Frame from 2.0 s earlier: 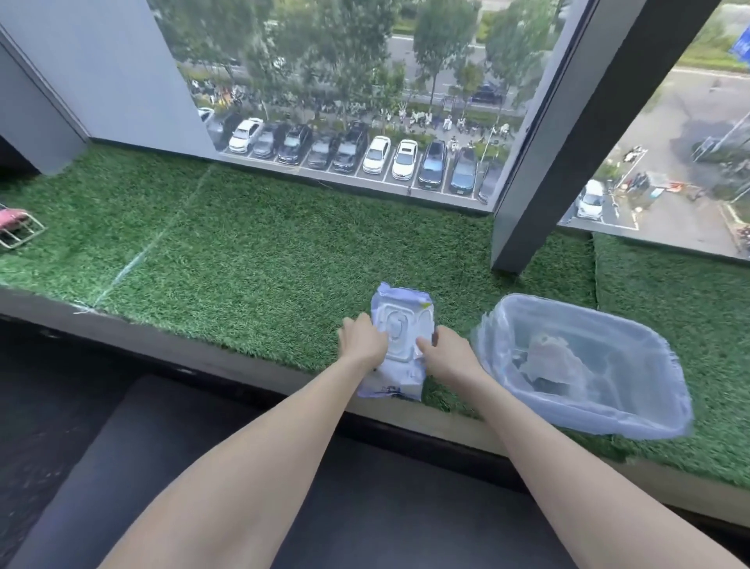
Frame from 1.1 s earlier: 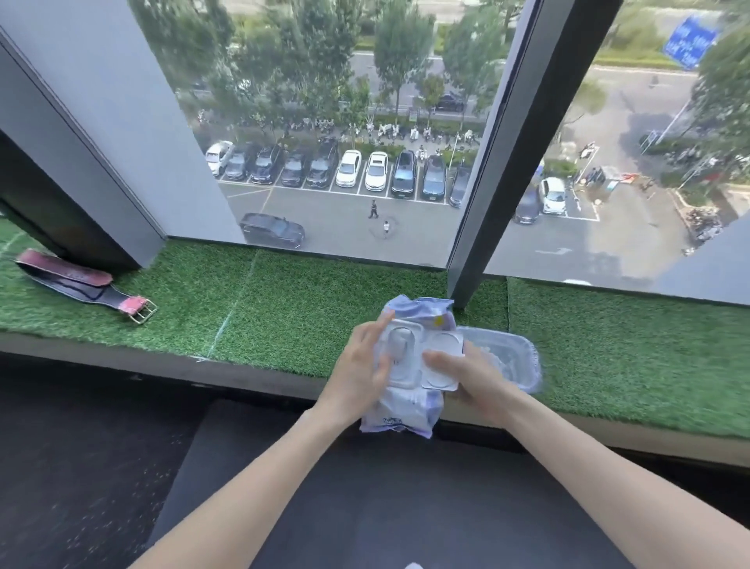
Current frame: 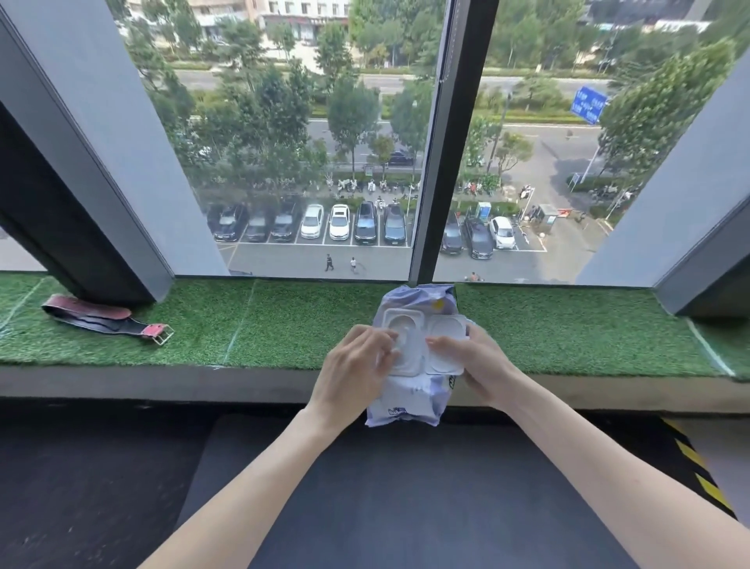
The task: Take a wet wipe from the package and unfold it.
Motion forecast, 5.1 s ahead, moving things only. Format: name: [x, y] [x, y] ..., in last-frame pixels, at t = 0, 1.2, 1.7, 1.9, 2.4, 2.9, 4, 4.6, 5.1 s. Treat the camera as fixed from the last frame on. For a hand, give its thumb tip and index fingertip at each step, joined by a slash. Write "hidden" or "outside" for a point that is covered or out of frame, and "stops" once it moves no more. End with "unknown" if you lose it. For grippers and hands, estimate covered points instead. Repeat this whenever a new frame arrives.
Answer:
purple and white wet wipe package: [411, 355] [393, 363] [395, 359] [414, 368] [421, 364] [416, 358] [419, 361] [409, 335] [386, 322]
white wet wipe: hidden hidden [376, 343] [354, 316] [351, 340] hidden [374, 391] [368, 345] [333, 312]
white wet wipe: hidden hidden hidden hidden hidden hidden hidden [382, 303] [343, 281]
left hand: [397, 352]/[389, 352] [362, 330]/[364, 340] [368, 337]/[370, 329] [342, 297]/[346, 284] [343, 313]/[355, 301] [405, 334]/[400, 342] [408, 336]/[387, 351] [365, 286]/[366, 303] [318, 258]/[324, 272]
right hand: [422, 347]/[427, 331] [398, 347]/[410, 334] [400, 344]/[411, 335] [427, 354]/[431, 347] [431, 353]/[435, 338] [422, 345]/[432, 330] [425, 344]/[436, 332] [420, 318]/[431, 312] [397, 304]/[411, 301]

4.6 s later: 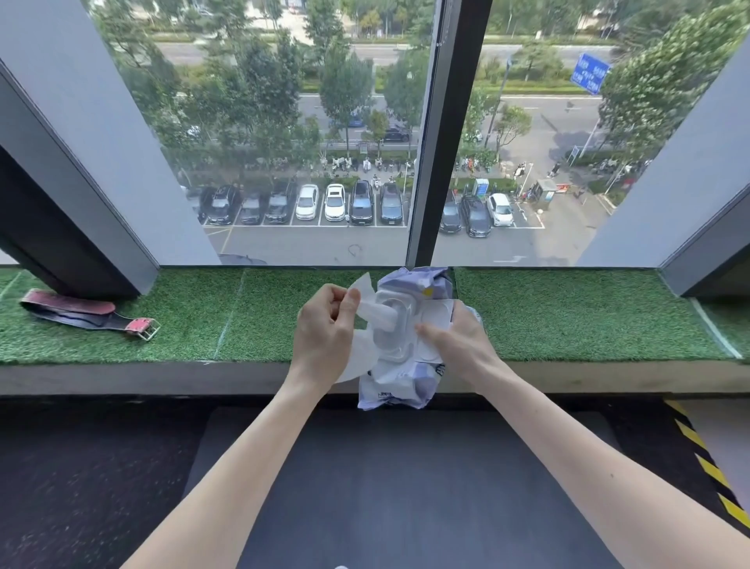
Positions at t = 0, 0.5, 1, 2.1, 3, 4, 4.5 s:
purple and white wet wipe package: [405, 339] [380, 324] [381, 326] [378, 333] hidden [381, 331] [381, 331]
white wet wipe: [357, 357] [316, 320] [256, 331] [346, 330] [367, 315] [364, 336] [375, 312]
white wet wipe: [373, 307] [328, 285] [290, 302] [361, 320] [389, 290] [380, 325] hidden
left hand: [353, 288]/[355, 307] [297, 258]/[304, 274] [279, 266]/[281, 278] [357, 298]/[356, 307] [382, 293]/[382, 293] [366, 319]/[361, 316] [374, 297]/[373, 296]
right hand: [417, 321]/[429, 313] [392, 304]/[407, 299] [394, 313]/[399, 310] [382, 324]/[388, 322] [387, 273]/[390, 277] [391, 314]/[393, 315] [383, 303]/[376, 302]

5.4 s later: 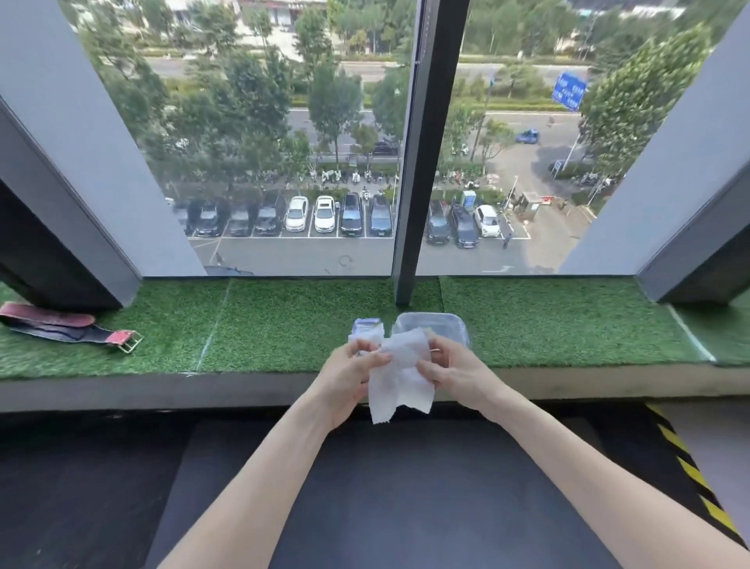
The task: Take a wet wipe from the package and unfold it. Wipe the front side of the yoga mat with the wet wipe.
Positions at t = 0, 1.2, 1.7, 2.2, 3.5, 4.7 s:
white wet wipe: [400, 374] [385, 479] [432, 479] [347, 469] [251, 493] [191, 523]
left hand: [394, 360]/[381, 355] [316, 450]/[360, 465] [412, 462]/[426, 434] [324, 443]/[290, 407] [230, 489]/[228, 498] outside
right hand: [418, 367]/[413, 357] [409, 401]/[404, 415] [453, 410]/[424, 407] [382, 432]/[397, 390] [261, 474]/[267, 482] [186, 520]/[182, 520]

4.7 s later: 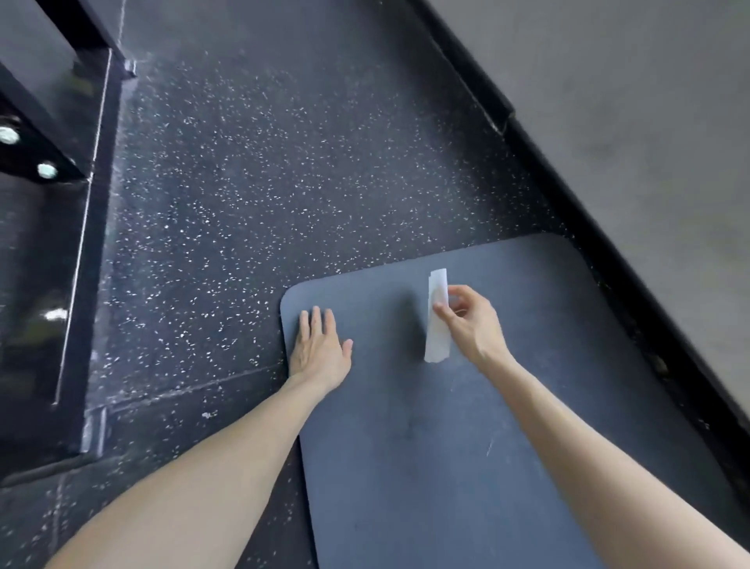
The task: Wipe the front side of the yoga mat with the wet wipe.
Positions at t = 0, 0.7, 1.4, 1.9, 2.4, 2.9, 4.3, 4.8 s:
white wet wipe: [437, 317] [381, 294] [313, 302] [389, 281] [313, 290] [350, 282] [447, 256] [504, 251]
left hand: [347, 337]/[325, 310] [309, 324]/[300, 296] [282, 329]/[284, 297] [303, 328]/[303, 297] [296, 322]/[292, 288] [345, 301]/[339, 276] [456, 288]/[435, 257] [456, 286]/[434, 256]
right hand: [440, 302]/[437, 295] [387, 291]/[381, 288] [322, 325]/[311, 313] [402, 289]/[402, 271] [331, 301]/[321, 293] [350, 303]/[346, 299] [460, 270]/[451, 261] [515, 262]/[507, 254]

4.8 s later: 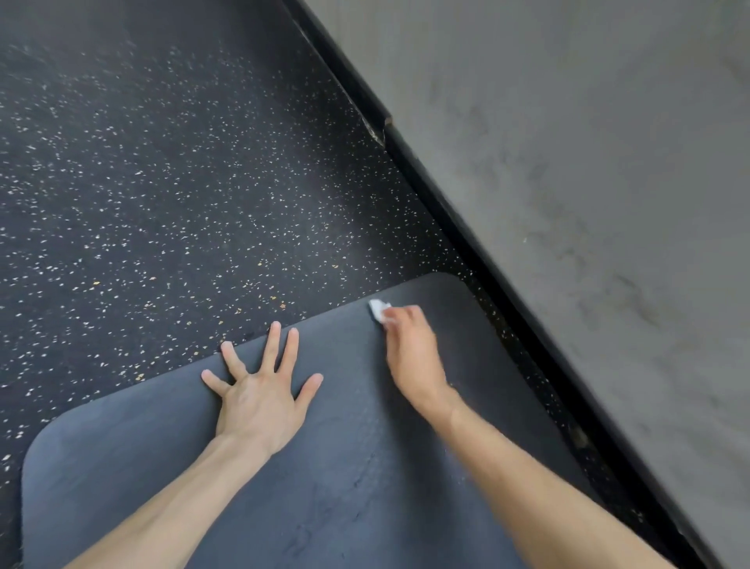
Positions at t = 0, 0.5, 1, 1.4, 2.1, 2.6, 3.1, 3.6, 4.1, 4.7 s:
white wet wipe: [380, 311] [462, 327] [398, 337] [356, 342] [342, 354] [387, 365] [247, 427] [168, 452] [241, 405] [205, 442]
left hand: [316, 374]/[288, 330] [315, 373]/[288, 331] [302, 376]/[280, 335] [301, 376]/[278, 335] [193, 458]/[178, 411] [153, 472]/[141, 426] [110, 492]/[112, 446] [44, 535]/[85, 459] [26, 548]/[55, 483] [22, 563]/[55, 492]
right hand: [395, 325]/[385, 315] [472, 331]/[462, 308] [416, 346]/[405, 328] [372, 368]/[362, 346] [350, 370]/[346, 367] [410, 373]/[399, 367] [268, 433]/[243, 447] [199, 467]/[191, 457] [268, 427]/[258, 419] [216, 450]/[218, 433]

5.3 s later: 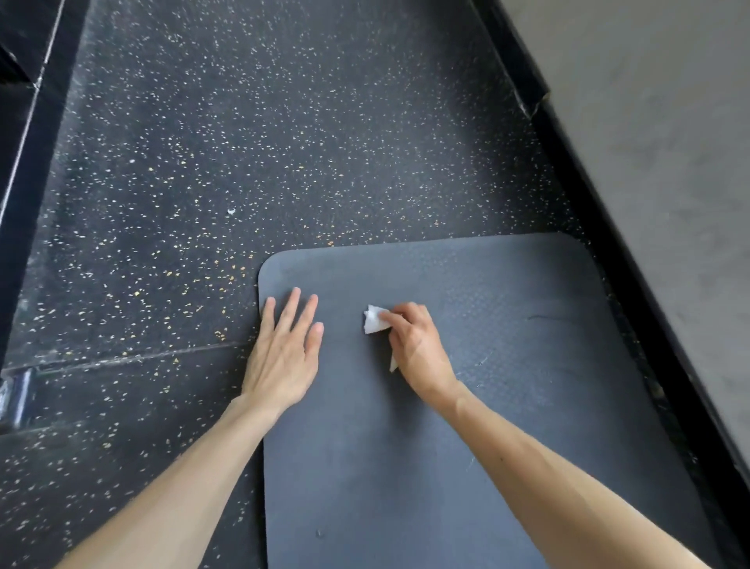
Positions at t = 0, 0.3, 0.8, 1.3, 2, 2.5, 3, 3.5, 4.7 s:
white wet wipe: [377, 320] [355, 330] [478, 307] [450, 318] [517, 307] [488, 311] [585, 311] [595, 319] [474, 329]
left hand: [315, 324]/[309, 294] [338, 336]/[329, 296] [352, 328]/[330, 292] [434, 326]/[424, 292] [472, 319]/[460, 281] [485, 321]/[471, 282] [474, 316]/[471, 281] [439, 313]/[445, 280] [403, 326]/[401, 290]
right hand: [402, 338]/[380, 319] [374, 341]/[364, 329] [503, 321]/[487, 304] [467, 331]/[452, 325] [532, 325]/[522, 315] [501, 327]/[488, 316] [589, 328]/[578, 315] [612, 342]/[601, 328] [494, 345]/[484, 330]

